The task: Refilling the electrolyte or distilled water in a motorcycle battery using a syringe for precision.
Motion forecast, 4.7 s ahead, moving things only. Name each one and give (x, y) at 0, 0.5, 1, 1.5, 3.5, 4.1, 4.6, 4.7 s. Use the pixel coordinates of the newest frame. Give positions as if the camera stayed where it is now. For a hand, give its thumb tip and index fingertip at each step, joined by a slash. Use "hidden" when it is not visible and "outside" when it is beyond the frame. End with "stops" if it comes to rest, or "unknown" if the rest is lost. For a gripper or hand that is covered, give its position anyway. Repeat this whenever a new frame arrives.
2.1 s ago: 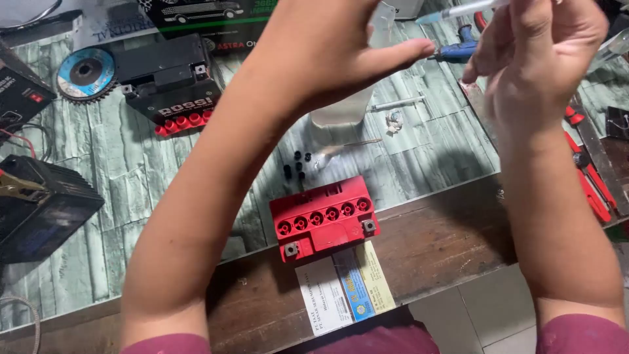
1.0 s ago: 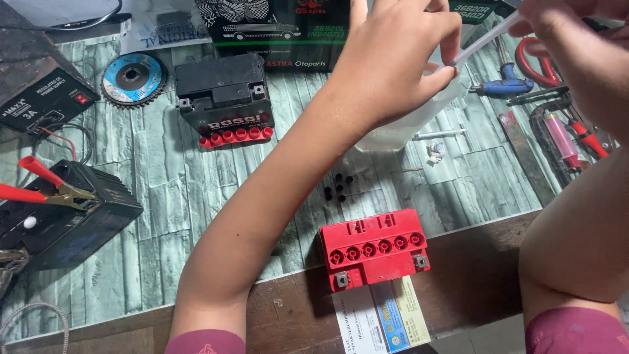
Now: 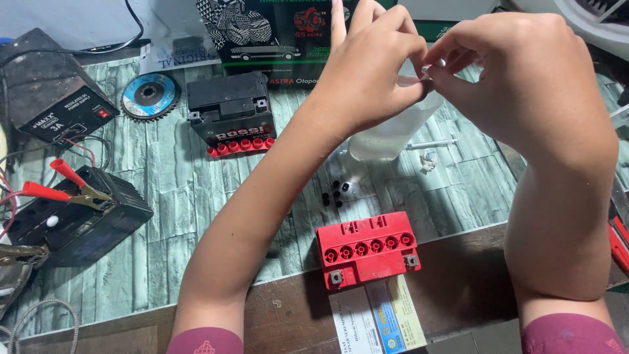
thin syringe with blue needle hub: (425, 74) (418, 78) (416, 84) (413, 81) (422, 81) (422, 78) (447, 58) (469, 55)
left hand: (431, 81)/(420, 74) (424, 80)/(417, 78) (422, 92)/(408, 94) (418, 94)/(408, 89) (422, 98)/(408, 92) (423, 97)/(407, 90) (433, 80)/(419, 75) (433, 80)/(420, 71)
right hand: (441, 76)/(433, 67) (438, 83)/(430, 70) (426, 84)/(426, 53) (421, 80)/(425, 52) (436, 18)/(470, 17) unknown

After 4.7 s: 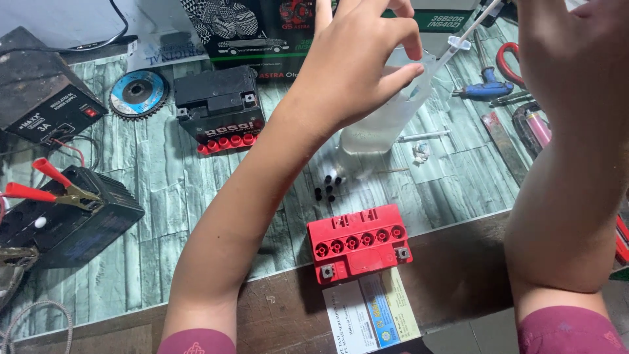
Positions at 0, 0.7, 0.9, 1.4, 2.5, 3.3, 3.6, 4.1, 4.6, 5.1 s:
thin syringe with blue needle hub: (459, 43) (438, 50) (441, 51) (444, 48) (568, 164) (533, 231) (519, 229) (510, 228) stops
left hand: (422, 69)/(409, 61) (431, 64)/(409, 67) (434, 67)/(414, 68) (426, 75)/(415, 67) (447, 110)/(460, 87) (484, 229)/(482, 218) (464, 235)/(465, 234) stops
right hand: outside/(574, 25) outside/(487, 28) (448, 71)/(433, 49) (445, 69)/(433, 25) outside/(553, 161) outside/(522, 235) (607, 198)/(510, 235) (596, 192)/(500, 232) (596, 199)/(501, 231) (586, 196)/(499, 232)

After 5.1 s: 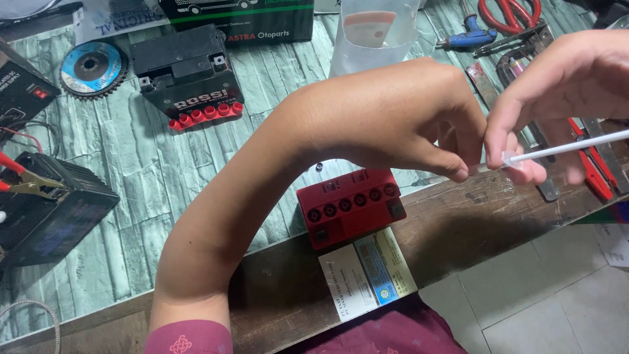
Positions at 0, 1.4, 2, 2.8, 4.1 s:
thin syringe with blue needle hub: (507, 160) (445, 188) (444, 180) (430, 179) (425, 180)
left hand: (459, 177)/(463, 179) (392, 169)/(420, 159) (394, 154)/(394, 186) (391, 151)/(399, 189) (395, 148)/(405, 192)
right hand: (609, 98)/(497, 171) (564, 194)/(429, 199) (562, 174)/(425, 196) (514, 172)/(420, 193) (486, 169)/(425, 190)

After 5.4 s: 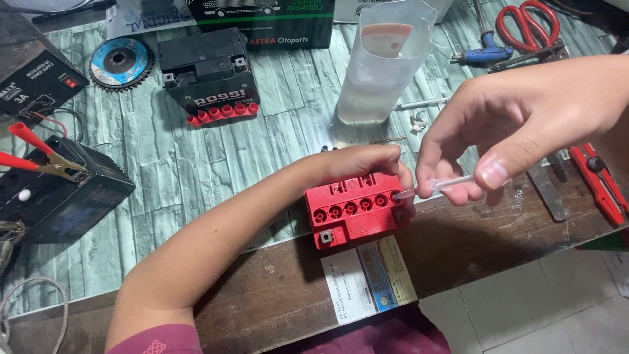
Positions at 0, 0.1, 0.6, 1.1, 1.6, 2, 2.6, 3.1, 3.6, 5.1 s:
thin syringe with blue needle hub: (432, 186) (433, 186) (432, 188) (432, 190) (431, 190) (426, 190) (419, 191) (519, 158) (462, 54) (502, 109)
left hand: (401, 157)/(399, 188) (404, 154)/(408, 194) (403, 156)/(409, 192) (403, 156)/(405, 189) (403, 155)/(407, 191) (403, 155)/(404, 189) (403, 156)/(406, 184) (407, 155)/(411, 209) (407, 156)/(410, 210) (412, 151)/(412, 207)
right hand: (480, 185)/(430, 196) (480, 189)/(433, 198) (474, 190)/(435, 202) (469, 197)/(434, 205) (466, 196)/(437, 203) (457, 193)/(440, 200) (442, 199)/(434, 205) (595, 155)/(565, 165) (490, 66)/(470, 55) (525, 125)/(510, 115)

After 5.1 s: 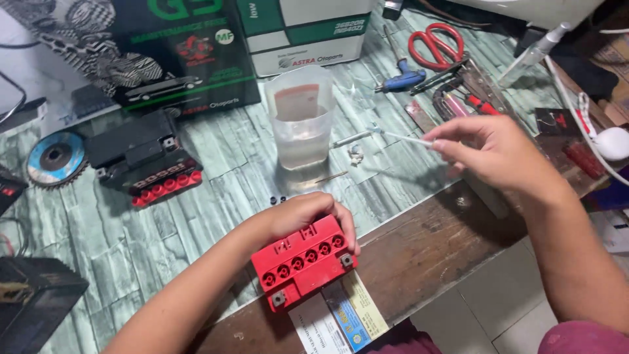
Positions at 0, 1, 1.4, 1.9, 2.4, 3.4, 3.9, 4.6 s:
thin syringe with blue needle hub: (411, 140) (407, 159) (405, 167) (405, 167) hidden hidden hidden hidden
thin clear syringe: (354, 139) (353, 138) (356, 116) (411, 145) hidden hidden hidden hidden
small crumpled white tissue: (356, 156) (356, 156) (356, 156) (356, 156) (353, 151) (343, 164) (337, 167) (335, 167)
left hand: (339, 196)/(349, 249) (337, 208)/(356, 246) (336, 199)/(349, 247) (340, 197)/(350, 247) (334, 211)/(358, 243) (331, 163)/(356, 167) (330, 172)/(345, 173) (327, 175)/(332, 171)
right hand: (433, 150)/(420, 142) (372, 141)/(369, 132) (368, 119)/(366, 115) (422, 150)/(419, 148) (356, 160)/(355, 143) (336, 170)/(338, 165) (332, 171)/(327, 166) (326, 186)/(320, 158)

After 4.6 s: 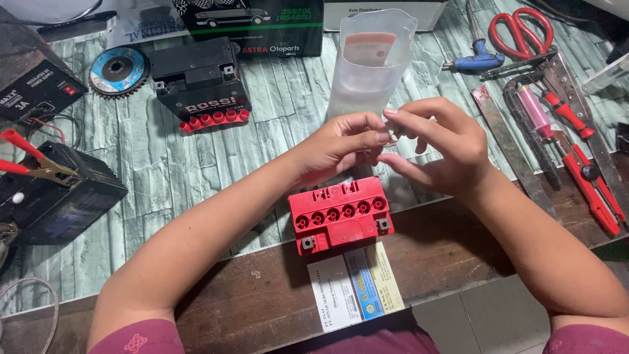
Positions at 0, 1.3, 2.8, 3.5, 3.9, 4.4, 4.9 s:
small crumpled white tissue: (390, 133) (401, 124) (363, 173) (349, 183) (366, 181) (386, 179) (384, 130)
left hand: (382, 136)/(388, 135) (391, 136)/(398, 120) (359, 165)/(362, 165) (292, 176)/(344, 183) (291, 167)/(340, 178) (294, 171)/(343, 183) (307, 183)/(344, 184)
right hand: (382, 144)/(387, 110) (402, 118)/(399, 106) (377, 180)/(368, 177) (364, 183)/(367, 184) (322, 171)/(325, 174) (396, 184)/(389, 179) (392, 129)/(391, 124)

